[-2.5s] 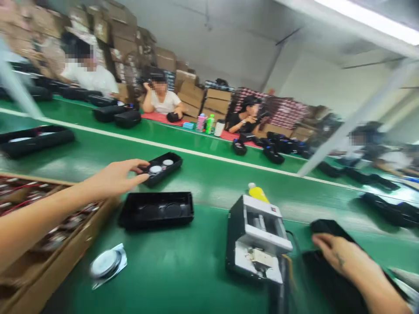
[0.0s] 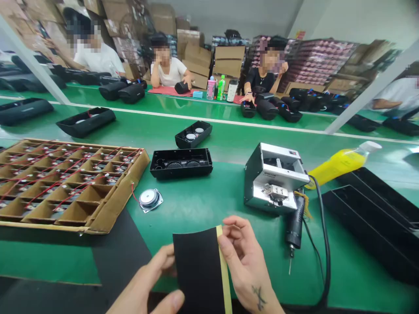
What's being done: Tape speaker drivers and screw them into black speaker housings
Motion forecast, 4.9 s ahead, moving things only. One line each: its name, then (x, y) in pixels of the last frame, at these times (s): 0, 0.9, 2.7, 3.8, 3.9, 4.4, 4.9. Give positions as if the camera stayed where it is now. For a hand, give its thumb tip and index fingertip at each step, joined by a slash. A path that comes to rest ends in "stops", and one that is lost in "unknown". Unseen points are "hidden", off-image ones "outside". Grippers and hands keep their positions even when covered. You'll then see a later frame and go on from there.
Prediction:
black foam tape sheet with yellow edge: (202, 270) (191, 286) (160, 242) stops
black foam tape strip: hidden hidden (213, 186) (119, 203) (109, 205) (71, 232) (168, 242)
speaker driver with red wire: hidden hidden hidden (57, 216) (50, 220) (40, 250) (139, 274)
left hand: (176, 288)/(179, 245) (188, 252)/(195, 254) (122, 170)/(120, 173) outside outside (44, 246)/(55, 240) (89, 275)/(144, 245)
right hand: (220, 235)/(219, 225) (198, 247)/(191, 244) (215, 181)/(211, 189) (107, 209)/(117, 200) (92, 209)/(105, 197) (52, 251)/(64, 221) (150, 256)/(167, 228)

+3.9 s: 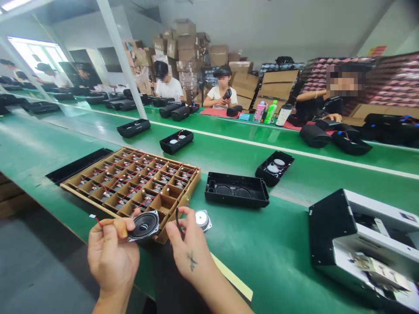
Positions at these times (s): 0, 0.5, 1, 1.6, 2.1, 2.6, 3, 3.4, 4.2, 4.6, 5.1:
black foam tape strip: (178, 222) (151, 239) (235, 291) outside outside outside outside outside outside outside outside
speaker driver with red wire: (143, 225) (130, 246) outside outside outside outside outside outside outside stops
left hand: (116, 221)/(118, 226) (133, 245)/(134, 237) (170, 299)/(203, 277) outside outside outside outside outside outside outside outside
right hand: (169, 224)/(175, 212) (138, 253)/(148, 226) (223, 306)/(228, 269) outside outside outside outside outside outside outside outside

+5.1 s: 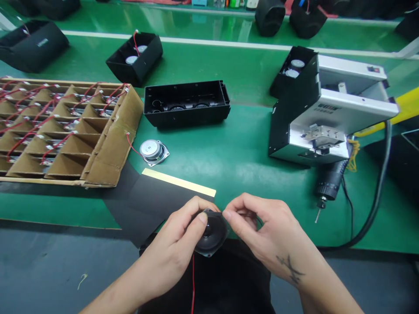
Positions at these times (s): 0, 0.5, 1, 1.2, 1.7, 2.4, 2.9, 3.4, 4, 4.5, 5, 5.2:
black foam tape strip: (216, 214) (214, 215) (217, 219) (219, 222) (213, 227) (211, 229) (215, 226) (219, 225) (223, 228) (220, 226) stops
speaker driver with red wire: (211, 233) (209, 236) (205, 238) (204, 238) (211, 254) (208, 256) (209, 251) (212, 249) (216, 254) (213, 252) stops
left hand: (209, 210)/(216, 222) (211, 212)/(219, 224) (200, 222)/(213, 209) (207, 224)/(219, 229) (207, 228)/(219, 242) (205, 229)/(216, 245) (207, 224)/(218, 235) (210, 222)/(217, 236) (214, 225)/(221, 248) (215, 222)/(219, 242) stops
right hand: (225, 210)/(229, 225) (224, 214)/(229, 229) (230, 216)/(232, 231) (233, 219)/(238, 237) (226, 219)/(232, 238) (222, 222)/(227, 240) (220, 219)/(222, 236) (231, 220)/(227, 228) (233, 224)/(240, 242) (228, 224)/(239, 243) (227, 221)/(234, 241) (228, 224)/(234, 242)

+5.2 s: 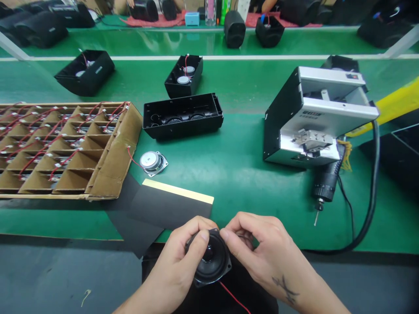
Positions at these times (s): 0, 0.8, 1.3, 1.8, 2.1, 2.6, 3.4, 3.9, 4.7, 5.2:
black foam tape strip: (218, 231) (217, 228) (208, 240) (210, 239) (211, 238) (213, 238) (214, 236) (216, 238) (217, 236) (220, 234)
speaker driver with red wire: (210, 257) (208, 263) (205, 268) (209, 268) (210, 267) (213, 268) (210, 265) stops
left hand: (213, 228)/(217, 247) (201, 245)/(216, 226) (199, 250)/(214, 232) (205, 245)/(220, 232) (208, 241)/(226, 233) (210, 244)/(223, 230) (208, 236)/(221, 245) (205, 237)/(220, 251) (208, 234)/(221, 250) (210, 234)/(220, 252)
right hand: (224, 230)/(231, 248) (214, 243)/(224, 246) (210, 239)/(217, 243) (215, 234)/(223, 248) (216, 233)/(223, 246) (219, 229)/(224, 243) (232, 229)/(238, 246) (233, 232)/(241, 250) (232, 232)/(239, 249) (233, 233)/(227, 238)

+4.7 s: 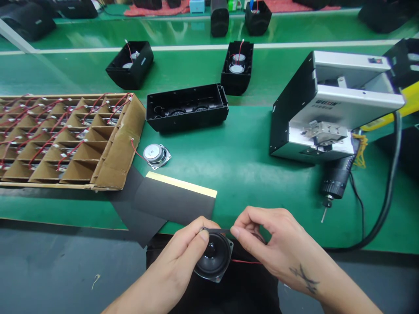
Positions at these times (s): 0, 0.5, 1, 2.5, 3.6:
black foam tape strip: (219, 229) (223, 227) (218, 218) (217, 230) (219, 230)
speaker driver with red wire: (212, 254) (212, 255) (212, 239) (214, 257) (219, 256)
left hand: (210, 227)/(223, 243) (213, 226)/(223, 245) (212, 218)/(226, 219) (209, 232)/(216, 247) (215, 231)/(231, 241)
right hand: (235, 225)/(241, 243) (236, 227)/(229, 231) (233, 214)/(239, 225) (230, 221)/(233, 237) (237, 223)/(236, 236)

